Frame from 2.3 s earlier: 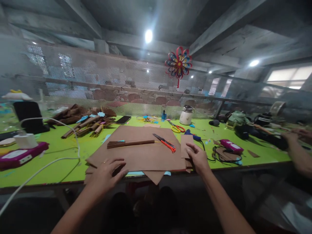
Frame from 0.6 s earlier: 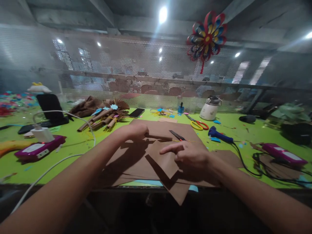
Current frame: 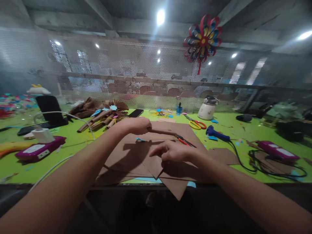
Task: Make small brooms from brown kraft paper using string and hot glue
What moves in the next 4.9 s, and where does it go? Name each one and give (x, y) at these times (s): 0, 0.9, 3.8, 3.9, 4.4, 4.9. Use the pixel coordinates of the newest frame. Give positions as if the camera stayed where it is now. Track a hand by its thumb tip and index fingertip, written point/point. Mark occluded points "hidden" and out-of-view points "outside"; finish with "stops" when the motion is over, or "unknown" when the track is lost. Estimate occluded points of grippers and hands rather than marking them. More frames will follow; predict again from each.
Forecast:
bundle of brown paper strips with yellow string: (150, 131) (147, 135) (143, 146) (143, 146) (142, 146) (146, 148)
small brown kraft paper rectangle: (155, 162) (155, 152) stops
left hand: (146, 131)/(146, 135) (144, 136)/(145, 140) (142, 146)/(143, 148) (142, 146)/(143, 148) (140, 145)/(142, 144) (147, 146)/(150, 140)
right hand: (166, 160)/(149, 158) (177, 137)/(175, 139) (166, 141)/(167, 146) (166, 143)/(167, 148) (168, 148)/(169, 150) (168, 148)/(169, 151)

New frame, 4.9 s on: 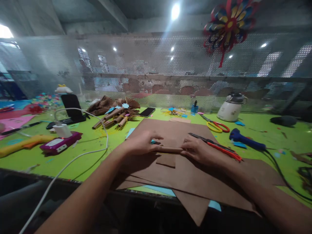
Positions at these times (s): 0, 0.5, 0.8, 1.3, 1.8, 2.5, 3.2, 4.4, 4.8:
small brown kraft paper rectangle: (167, 157) (167, 157) (164, 157) (166, 156) (166, 155) (167, 149) stops
left hand: (158, 147)/(162, 141) (159, 151)/(162, 152) (158, 152)/(161, 153) (159, 151)/(160, 154) (161, 150)/(161, 154) (160, 151)/(163, 138) (167, 149)/(165, 149) unknown
right hand: (182, 152)/(183, 156) (180, 156)/(177, 154) (172, 161)/(170, 168) (174, 158)/(174, 167) (175, 156)/(175, 163) (172, 143)/(171, 147) (178, 147)/(173, 144) (173, 147)/(177, 152) (173, 148)/(172, 148)

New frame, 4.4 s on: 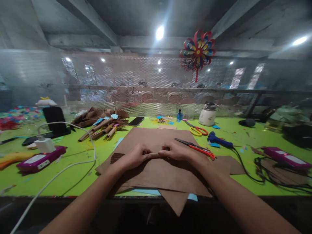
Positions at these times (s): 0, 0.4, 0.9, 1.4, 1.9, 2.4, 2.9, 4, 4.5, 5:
bundle of brown paper strips with yellow string: (142, 157) (143, 156) (142, 155) (143, 155) (143, 152) (143, 151) (143, 150) (146, 150) (145, 153) (148, 137)
small brown kraft paper rectangle: (155, 155) (155, 155) (155, 154) (155, 154) (155, 151) (155, 149) (155, 148) (159, 148) (159, 151) (162, 143)
right hand: (160, 153)/(164, 157) (160, 154)/(159, 154) (158, 154)/(159, 157) (160, 153)/(161, 157) (160, 151)/(161, 156) (161, 147)/(160, 148) (161, 151)/(159, 149) (164, 148)/(160, 146) (166, 153)/(160, 153) unknown

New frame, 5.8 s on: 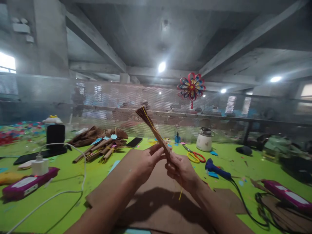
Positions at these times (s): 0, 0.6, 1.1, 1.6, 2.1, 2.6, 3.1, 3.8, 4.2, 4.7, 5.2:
bundle of brown paper strips with yellow string: (156, 135) (154, 145) (153, 145) (151, 142) (153, 144) (151, 145) (159, 148) (161, 147) (160, 148) (160, 148) (157, 149)
small brown kraft paper rectangle: (167, 154) (162, 166) (162, 165) (159, 163) (161, 165) (160, 165) (165, 170) (165, 168) (165, 169) (164, 169) (162, 166)
left hand: (166, 151)/(170, 147) (161, 154)/(163, 153) (159, 153)/(162, 153) (158, 154)/(160, 152) (161, 155)/(162, 153) (160, 155)/(162, 154) (166, 161)/(168, 158) (167, 161)/(167, 156) (168, 162)/(167, 159) (169, 161)/(168, 159) (165, 160)/(164, 158)
right hand: (171, 155)/(168, 160) (163, 160)/(160, 171) (165, 161)/(158, 173) (163, 164)/(157, 165) (166, 165)/(161, 167) (167, 164)/(163, 167) (167, 162)/(164, 164) (168, 163)/(165, 166) (168, 163)/(165, 166) (167, 164)/(165, 169) (162, 169)/(159, 164)

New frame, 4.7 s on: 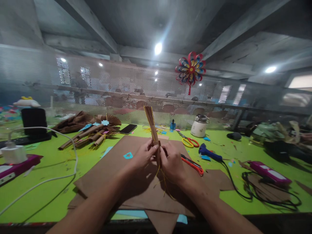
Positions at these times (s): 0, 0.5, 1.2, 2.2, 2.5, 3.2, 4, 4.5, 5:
bundle of brown paper strips with yellow string: (154, 133) (151, 134) (152, 135) (151, 135) (151, 136) (151, 134) (138, 129) (142, 130) (150, 134)
small brown kraft paper rectangle: (158, 153) (156, 151) (156, 148) (156, 152) (155, 151) (155, 148) (148, 142) (149, 145) (153, 149)
left hand: (163, 146)/(163, 144) (159, 145)/(159, 143) (157, 142)/(159, 144) (156, 142)/(158, 143) (154, 141)/(156, 142) (155, 142)/(157, 141) (146, 136)/(146, 136) (147, 137)/(149, 137) unknown
right hand: (161, 149)/(159, 154) (155, 154)/(153, 149) (156, 153)/(153, 148) (154, 153)/(153, 146) (161, 146)/(157, 150) (154, 153)/(156, 156) (154, 157)/(153, 163) (152, 169)/(158, 176) (149, 177)/(157, 184)

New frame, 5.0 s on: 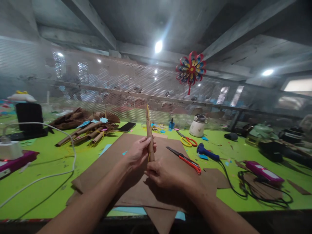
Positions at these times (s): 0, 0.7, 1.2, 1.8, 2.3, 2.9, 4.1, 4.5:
bundle of brown paper strips with yellow string: (150, 133) (165, 138) (158, 137) (141, 128) (142, 129) (148, 131) (153, 131) (153, 137)
small brown kraft paper rectangle: (153, 148) (159, 154) (156, 156) (148, 143) (147, 145) (148, 148) (155, 144) (154, 148)
blue hot glue gun: (207, 152) (207, 152) (207, 152) (207, 152) (207, 152) (207, 152) (207, 152) (209, 146)
right hand: (148, 176)/(156, 182) (166, 139)/(168, 145) (167, 138)/(165, 140) (145, 161)/(145, 166) (144, 168)/(151, 177) (156, 169)/(164, 177) (152, 148)/(149, 152) (182, 139)/(184, 143)

